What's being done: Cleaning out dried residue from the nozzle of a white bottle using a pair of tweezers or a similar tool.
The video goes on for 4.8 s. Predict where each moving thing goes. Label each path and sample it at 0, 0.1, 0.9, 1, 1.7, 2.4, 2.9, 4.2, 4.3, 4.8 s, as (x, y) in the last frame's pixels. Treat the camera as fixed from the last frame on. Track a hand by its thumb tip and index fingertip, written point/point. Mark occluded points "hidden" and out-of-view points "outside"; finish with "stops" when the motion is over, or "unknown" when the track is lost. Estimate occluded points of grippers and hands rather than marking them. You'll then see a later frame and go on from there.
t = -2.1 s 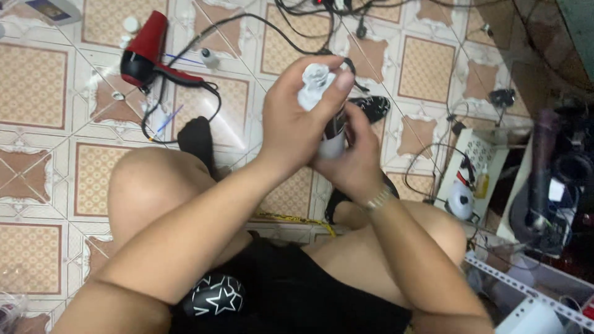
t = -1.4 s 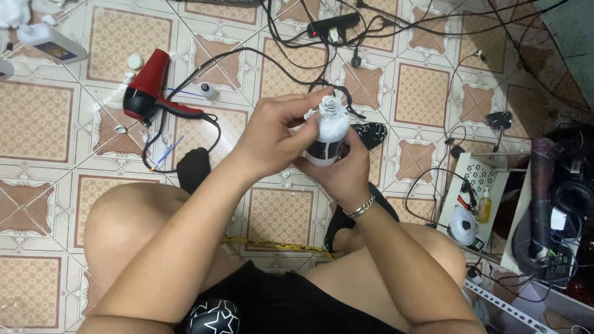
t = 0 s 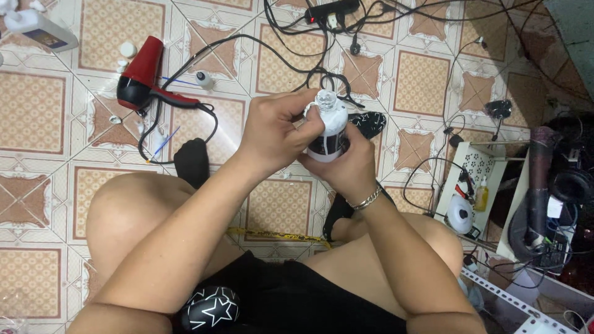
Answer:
white bottle with black label: (327, 128) (326, 130) (331, 126) (330, 125) (331, 124) (327, 147) (399, 103) (335, 131) (335, 130) (342, 128)
left hand: (319, 111)/(324, 103) (318, 112)/(323, 100) (317, 105)/(326, 92) (314, 105)/(324, 93) (320, 104)/(328, 86) (308, 86)/(319, 79) (298, 132)/(302, 126) (346, 136)/(343, 100) (344, 139)/(339, 95) (318, 128)/(317, 117)
right hand: (298, 155)/(325, 127) (299, 158)/(323, 128) (303, 150)/(335, 117) (303, 151)/(331, 119) (301, 159)/(328, 128) (297, 185)/(307, 139) (351, 136)/(375, 89) (307, 156)/(320, 120) (309, 155)/(319, 121) (315, 139)/(337, 106)

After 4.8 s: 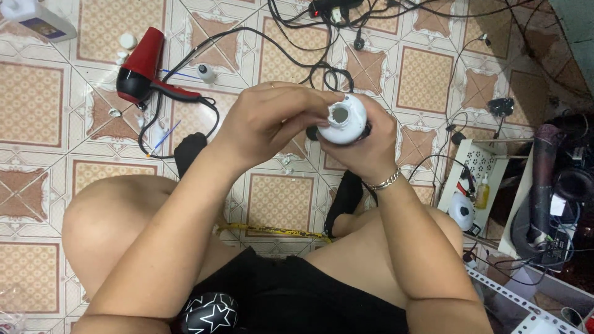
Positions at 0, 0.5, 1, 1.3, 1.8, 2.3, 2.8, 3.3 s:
white bottle with black label: (345, 122) (344, 121) (333, 125) (334, 122) (340, 132) (337, 158) (339, 167) (338, 162)
left hand: (323, 122)/(322, 111) (316, 129)/(315, 118) (304, 121)/(305, 117) (297, 117)/(309, 110) (327, 115)/(332, 109) (321, 136)/(321, 127) (326, 133)/(337, 125) (331, 133)/(340, 122)
right hand: (318, 133)/(341, 100) (327, 130)/(345, 96) (322, 143)/(334, 106) (323, 140)/(338, 103) (318, 154)/(334, 117) (326, 186)/(327, 150) (328, 199)/(316, 160) (321, 192)/(317, 145)

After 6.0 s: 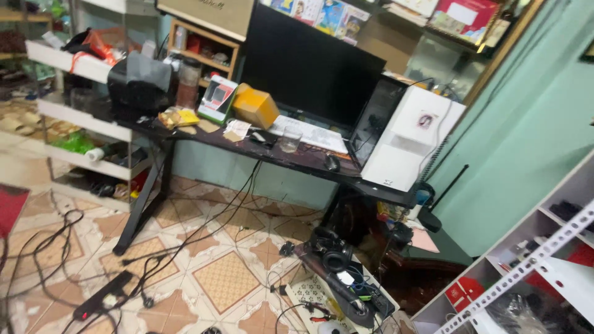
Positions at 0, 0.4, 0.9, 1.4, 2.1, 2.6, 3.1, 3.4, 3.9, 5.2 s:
left hand: outside/(166, 307) outside/(142, 324) outside outside outside outside outside outside outside outside
right hand: (182, 326)/(189, 288) outside (185, 328)/(190, 318) outside/(180, 331) outside/(170, 327) outside outside outside outside outside

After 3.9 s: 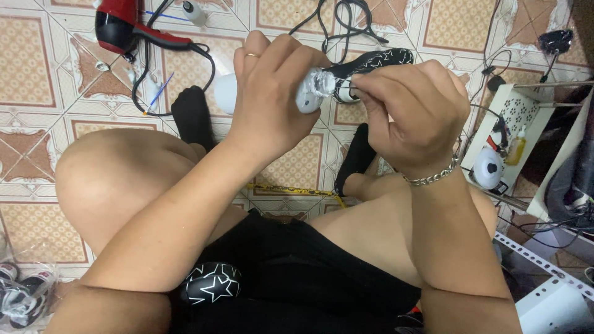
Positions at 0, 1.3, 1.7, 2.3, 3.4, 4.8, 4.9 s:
white bottle with black label: (274, 92) (252, 77) (262, 72) (298, 96) (299, 89) (305, 113) (306, 110)
black tweezers: (349, 82) (346, 97) (362, 110) (355, 94) (337, 89) (334, 98) (333, 97)
left hand: (311, 103)/(324, 66) (296, 85)/(315, 76) (305, 91)/(319, 77) (324, 98)/(307, 62) (332, 89)/(295, 64) (336, 117)/(305, 89) (337, 114)/(305, 87)
right hand: (358, 82)/(359, 84) (349, 98)/(348, 97) (345, 108)/(345, 101) (340, 91)/(350, 81) (321, 87)/(335, 77) (320, 92)/(338, 95) (323, 91)/(340, 95)

